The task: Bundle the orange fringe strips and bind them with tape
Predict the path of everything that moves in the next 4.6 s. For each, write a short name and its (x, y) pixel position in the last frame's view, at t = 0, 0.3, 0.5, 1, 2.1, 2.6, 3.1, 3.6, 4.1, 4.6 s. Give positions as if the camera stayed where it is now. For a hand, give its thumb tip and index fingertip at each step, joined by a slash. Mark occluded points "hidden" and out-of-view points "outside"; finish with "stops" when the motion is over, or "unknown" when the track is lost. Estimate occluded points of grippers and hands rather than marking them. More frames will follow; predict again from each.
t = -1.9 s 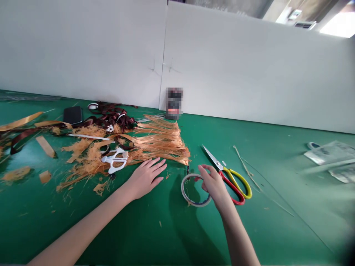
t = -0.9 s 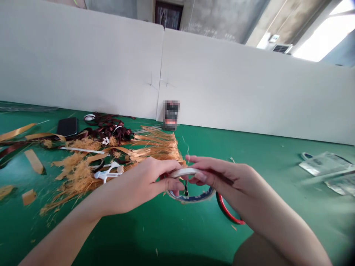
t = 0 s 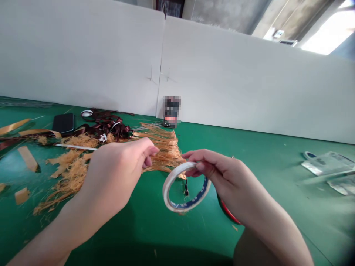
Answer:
white tape roll with blue core: (187, 188) (203, 183) (196, 187) (195, 192) (188, 186) (195, 166) (185, 159) (183, 158) (183, 163) (179, 164)
right hand: (199, 161)/(184, 164) (215, 156)/(207, 132) (208, 155)/(194, 156) (202, 158)/(190, 148) (200, 176)/(215, 202) (206, 139)/(205, 161) (202, 139)/(196, 159) (199, 144)/(198, 164) (198, 143)/(201, 165) (190, 157)/(190, 172)

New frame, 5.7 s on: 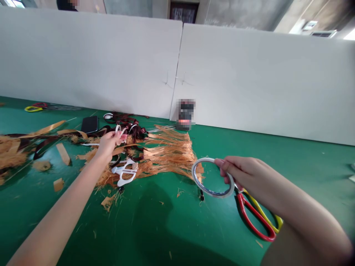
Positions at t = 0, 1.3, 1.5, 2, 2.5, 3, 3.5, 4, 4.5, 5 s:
white tape roll with blue core: (213, 177) (216, 177) (216, 174) (221, 162) (206, 164) (201, 161) (178, 136) (193, 154) (195, 160) (193, 168)
thin white tape roll: (118, 134) (159, 142) (157, 140) (121, 139) (127, 144) stops
left hand: (124, 131)/(125, 135) (142, 142)/(149, 131) (138, 134)/(146, 130) (137, 144)/(138, 142) (212, 190)/(214, 179) (195, 165)/(199, 172) (166, 129)/(170, 140) (179, 145)/(191, 147) (183, 161)/(192, 157) (179, 171)/(185, 174)
right hand: (217, 159)/(225, 181) (221, 155)/(229, 180) (223, 154)/(230, 178) (224, 163)/(230, 176) (217, 156)/(221, 169) (215, 153)/(209, 159) (222, 156)/(219, 153) (205, 158)/(203, 157) (208, 168)/(206, 165) (207, 171)/(204, 170)

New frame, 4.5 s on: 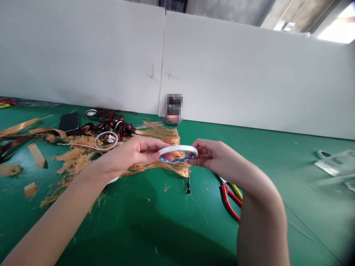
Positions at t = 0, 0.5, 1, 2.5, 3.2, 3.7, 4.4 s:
white tape roll with blue core: (178, 154) (176, 161) (177, 165) (177, 170) (182, 185) (187, 177) (187, 183)
left hand: (164, 155)/(175, 150) (162, 165)/(168, 168) (165, 170)/(178, 155) (162, 162)/(173, 157) (174, 169)/(181, 166) (178, 184)/(182, 197) (173, 187)/(187, 210)
right hand: (191, 160)/(189, 158) (190, 164)/(188, 163) (189, 162)/(194, 168) (188, 165)/(184, 176) (182, 178)/(176, 185) (189, 168)/(194, 181) (192, 167)/(193, 180)

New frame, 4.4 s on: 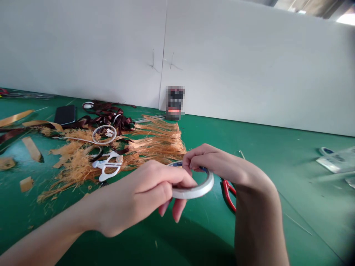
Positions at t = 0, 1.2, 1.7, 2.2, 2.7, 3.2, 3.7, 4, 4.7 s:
white tape roll with blue core: (190, 180) (167, 182) (163, 184) (169, 183) (176, 193) (175, 201) (175, 195) (204, 151) (200, 143)
small piece of white tape: hidden hidden hidden hidden hidden hidden (200, 190) (221, 138) (171, 176)
left hand: (176, 185)/(191, 210) (175, 195)/(181, 174) (166, 203)/(178, 181) (172, 200)/(182, 179) (174, 203)/(179, 210) (174, 211)/(168, 234) (162, 191)/(169, 199) (159, 177)/(162, 176) (162, 180)/(165, 171)
right hand: (195, 163)/(197, 177) (178, 193)/(170, 182) (181, 194)/(173, 195) (186, 196)/(180, 193) (184, 212)/(182, 218) (183, 217)/(194, 234) (192, 193)/(222, 170) (214, 143)/(232, 128) (195, 173)/(178, 164)

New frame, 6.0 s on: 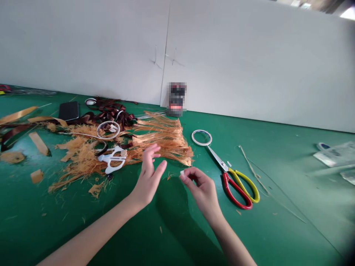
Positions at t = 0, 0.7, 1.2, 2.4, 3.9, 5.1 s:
small piece of white tape: (183, 174) (197, 155) (189, 162) (186, 161) stops
left hand: (166, 164)/(164, 150) (185, 180)/(188, 178) (182, 176)/(186, 170) (182, 176)/(187, 165) stops
right hand: (182, 173)/(184, 176) (195, 156)/(201, 153) (187, 165)/(190, 161) (188, 163)/(186, 164) (187, 161)/(193, 149) (190, 158)/(189, 157)

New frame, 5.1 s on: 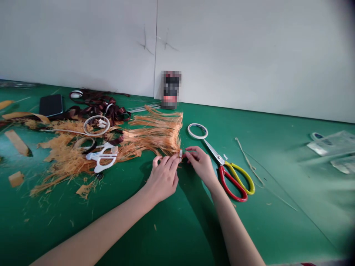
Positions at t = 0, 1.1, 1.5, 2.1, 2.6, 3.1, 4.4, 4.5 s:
small piece of white tape: (181, 154) (177, 153) (176, 157) (174, 158) (174, 158) (175, 158) hidden hidden
left hand: (175, 171)/(182, 159) (175, 160)/(176, 162) (171, 161)/(174, 165) (171, 162)/(174, 165) (169, 160)/(171, 165) (170, 160)/(173, 165) (170, 168)/(172, 171) (170, 168)/(170, 171)
right hand: (185, 152)/(185, 151) (177, 161)/(180, 154) (175, 166)/(175, 154) (174, 165)/(176, 155) (175, 165)/(178, 155) (176, 165)/(179, 155) (177, 163)/(175, 163) (176, 163)/(174, 164)

